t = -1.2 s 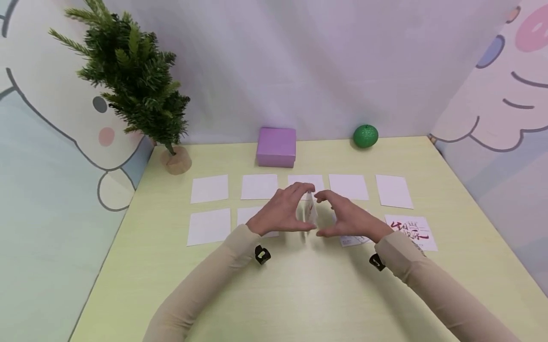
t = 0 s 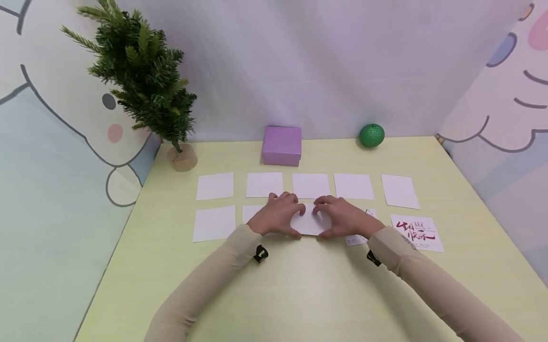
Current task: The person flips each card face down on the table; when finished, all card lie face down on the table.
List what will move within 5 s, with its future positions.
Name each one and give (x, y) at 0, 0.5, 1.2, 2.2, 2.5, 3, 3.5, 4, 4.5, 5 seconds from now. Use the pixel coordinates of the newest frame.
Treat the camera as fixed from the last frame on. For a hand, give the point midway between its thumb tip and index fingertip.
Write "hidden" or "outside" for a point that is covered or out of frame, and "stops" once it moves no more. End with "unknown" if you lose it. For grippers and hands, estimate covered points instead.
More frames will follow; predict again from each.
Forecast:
white card with black calligraphy: (362, 228) (362, 228) (362, 228) (369, 226) (368, 227) (368, 228) (370, 228) (374, 223) (374, 214) (364, 223)
left hand: (301, 229) (302, 230) (332, 227) (362, 234) (362, 233) (360, 234) (362, 233) (381, 229) (379, 214) (357, 229)
right hand: (318, 228) (317, 228) (347, 222) (368, 229) (368, 228) (369, 225) (372, 224) (382, 216) (375, 225) (373, 233)

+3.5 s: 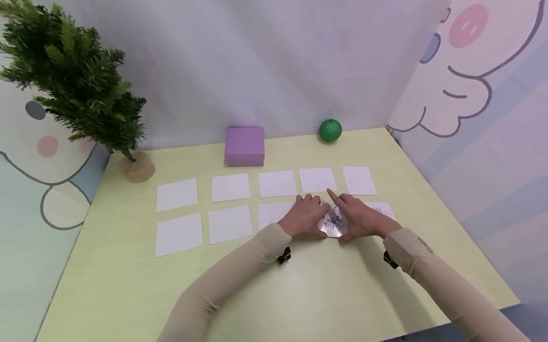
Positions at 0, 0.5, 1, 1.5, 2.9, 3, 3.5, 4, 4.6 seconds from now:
white card with black calligraphy: (334, 220) (337, 215) (337, 206) (329, 216) (324, 214) stops
left hand: (328, 225) (344, 220) (341, 206) (323, 223) (375, 221) (376, 221) (373, 224) (390, 222) (391, 209)
right hand: (336, 216) (344, 208) (339, 217) (338, 224) (386, 218) (385, 219) (386, 224) (387, 215) (381, 216)

